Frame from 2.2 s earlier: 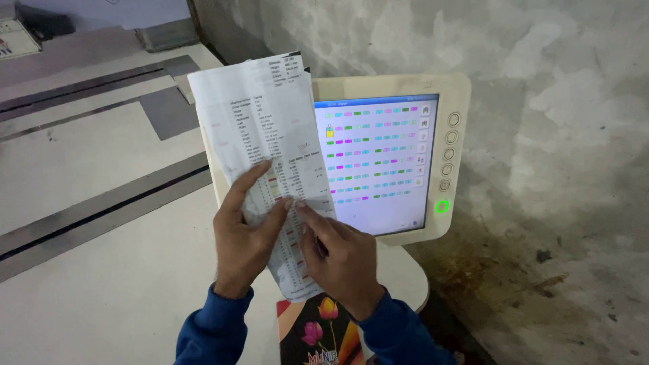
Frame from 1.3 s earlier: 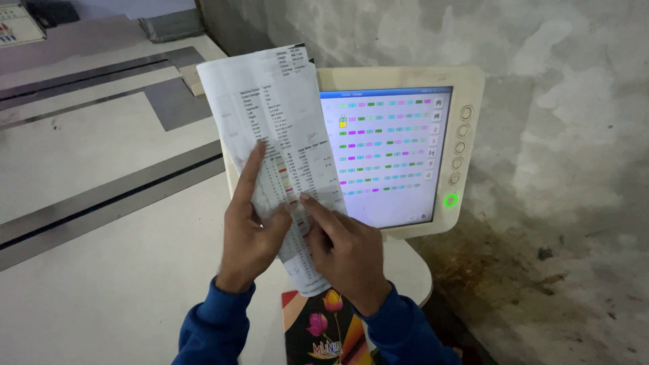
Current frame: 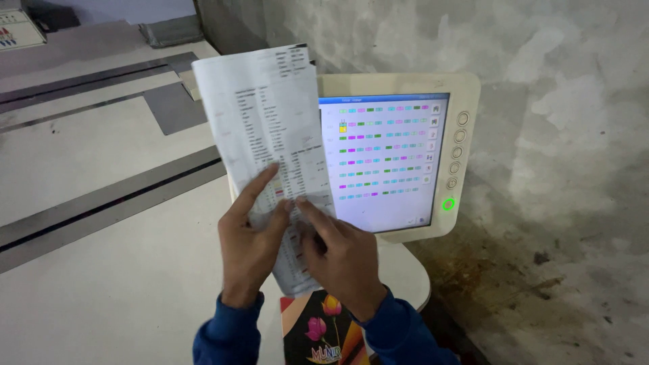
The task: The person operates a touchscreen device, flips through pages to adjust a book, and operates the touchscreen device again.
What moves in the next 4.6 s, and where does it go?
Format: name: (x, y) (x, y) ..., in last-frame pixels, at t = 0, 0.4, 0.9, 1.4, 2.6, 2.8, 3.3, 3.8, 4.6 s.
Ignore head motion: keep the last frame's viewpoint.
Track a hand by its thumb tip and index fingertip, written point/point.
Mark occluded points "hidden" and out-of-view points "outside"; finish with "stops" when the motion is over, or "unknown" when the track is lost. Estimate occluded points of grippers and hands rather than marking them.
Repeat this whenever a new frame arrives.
folded printed paper sheets: (272, 167) (265, 176) (267, 179) (283, 178) (277, 185) (276, 185) (277, 185) (246, 184) (237, 184)
left hand: (289, 204)/(280, 173) (283, 210)/(274, 178) (284, 211)/(275, 177) (295, 212)/(289, 179) (290, 215)/(284, 185) (289, 215)/(281, 186) (291, 215)/(284, 185) (265, 215)/(252, 185) (256, 217)/(241, 188)
right hand: (308, 229)/(302, 199) (300, 233)/(295, 204) (301, 236)/(296, 206) (322, 231)/(325, 206) (423, 154)/(416, 169) (406, 172)/(435, 148) (412, 184)/(426, 154) (418, 189)/(428, 155) (420, 191)/(429, 156)

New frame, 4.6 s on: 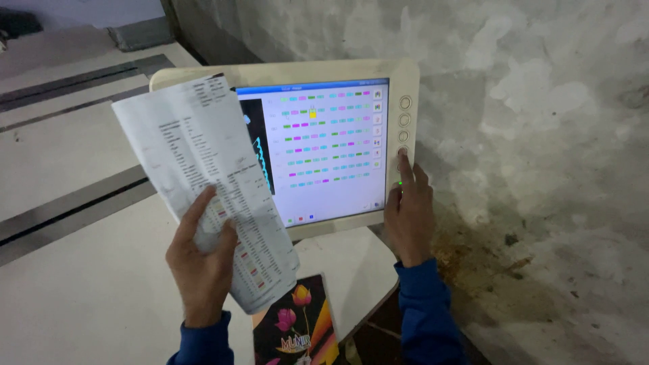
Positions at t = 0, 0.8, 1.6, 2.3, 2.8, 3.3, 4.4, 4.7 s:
folded printed paper sheets: (211, 191) (208, 193) (217, 195) (209, 197) (198, 213) (221, 215) (195, 211) (184, 217)
left hand: (232, 223)/(216, 195) (230, 224)/(213, 195) (235, 224)/(222, 195) (229, 224)/(206, 191) (220, 243)/(172, 201) (235, 244)/(194, 201) (211, 238)/(174, 210) (199, 241)/(164, 219)
right hand: (399, 187)/(406, 152) (398, 187)/(408, 154) (390, 196)/(399, 171) (351, 230)/(350, 216) (355, 233)/(354, 218) (389, 222)/(389, 209) (344, 238)/(343, 223) (345, 231)/(345, 216)

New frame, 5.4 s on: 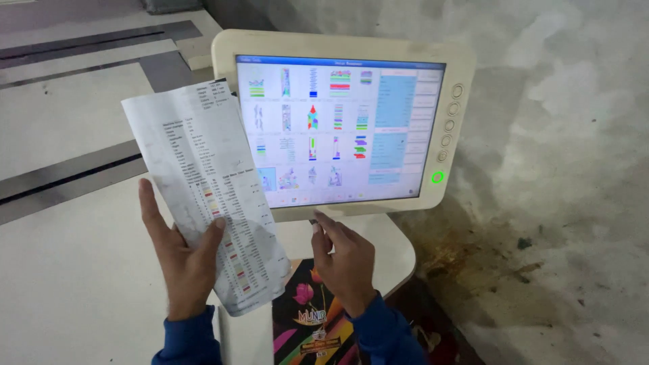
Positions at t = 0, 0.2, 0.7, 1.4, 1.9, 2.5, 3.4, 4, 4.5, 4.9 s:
left hand: (222, 220)/(151, 181) (224, 226)/(224, 200) (223, 224)/(215, 194) (220, 226)/(218, 197) (221, 228)/(216, 197) (229, 225)/(224, 195) (229, 223)/(223, 194) (229, 223)/(222, 192) (231, 220)/(226, 191) (234, 219)/(227, 190)
right hand: (316, 229)/(316, 213) (310, 230)/(308, 209) (300, 224)/(295, 202) (290, 227)/(288, 209) (295, 224)/(292, 202) (309, 223)/(307, 206) (312, 222)/(312, 205) (313, 220)/(316, 199) stops

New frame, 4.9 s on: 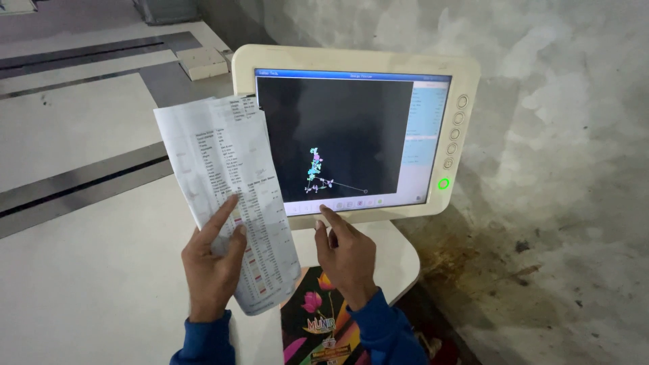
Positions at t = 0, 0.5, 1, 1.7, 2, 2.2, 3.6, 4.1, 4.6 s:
folded printed paper sheets: (230, 201) (233, 202) (230, 201) (230, 201) (230, 201) (231, 201) (236, 200) (247, 206) (243, 208)
left hand: (246, 227)/(239, 199) (248, 229)/(239, 200) (245, 227)/(236, 199) (246, 227)/(237, 198) (244, 228)/(238, 198) (244, 228)/(239, 198) (250, 228)/(240, 198) (259, 232)/(241, 196) (262, 240)/(255, 205)
right hand: (318, 225)/(323, 207) (319, 227)/(324, 212) (317, 231)/(320, 220) (325, 226)/(326, 209) (325, 226)/(323, 210) (321, 227)/(322, 211) (290, 244)/(295, 247) (293, 247)/(297, 210) (294, 244)/(291, 216)

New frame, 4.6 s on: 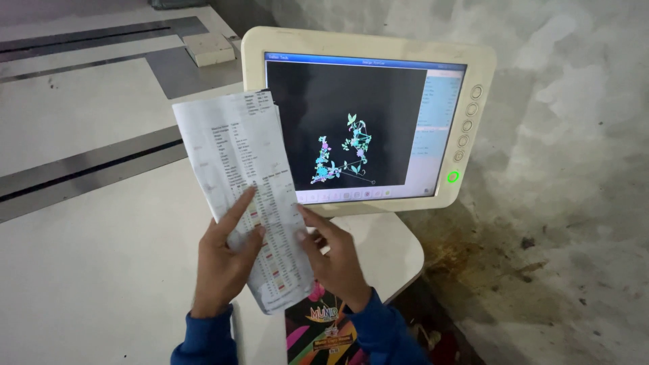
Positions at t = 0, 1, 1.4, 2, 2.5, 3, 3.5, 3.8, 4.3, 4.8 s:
folded printed paper sheets: (246, 198) (235, 193) stops
left hand: (265, 230)/(258, 194) (259, 228)/(247, 190) (253, 225)/(243, 189) stops
right hand: (297, 235)/(295, 207) (327, 215)/(330, 196) (327, 217)/(330, 196) (327, 219)/(329, 199) (327, 219)/(330, 207) (327, 218)/(329, 199) (328, 217)/(327, 203) (329, 216)/(330, 199) (328, 222)/(328, 210) (327, 221)/(328, 198)

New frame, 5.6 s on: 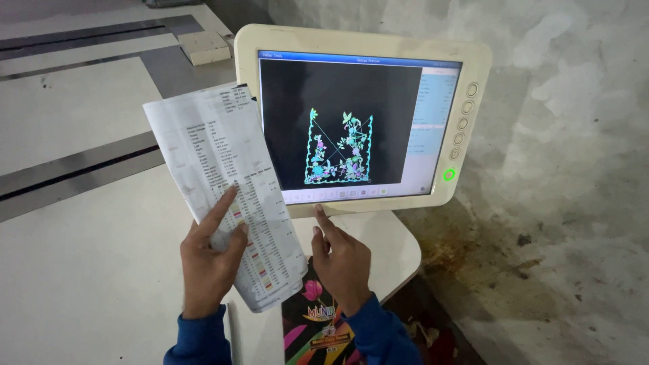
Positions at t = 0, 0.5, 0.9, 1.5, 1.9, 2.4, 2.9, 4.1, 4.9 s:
right hand: (314, 232)/(320, 210) (313, 233)/(319, 209) (313, 233)/(319, 210) (311, 235)/(319, 207) (311, 235)/(318, 208) (310, 234)/(319, 206) (310, 235)/(320, 209) (309, 235)/(318, 207) (420, 211)/(420, 189)

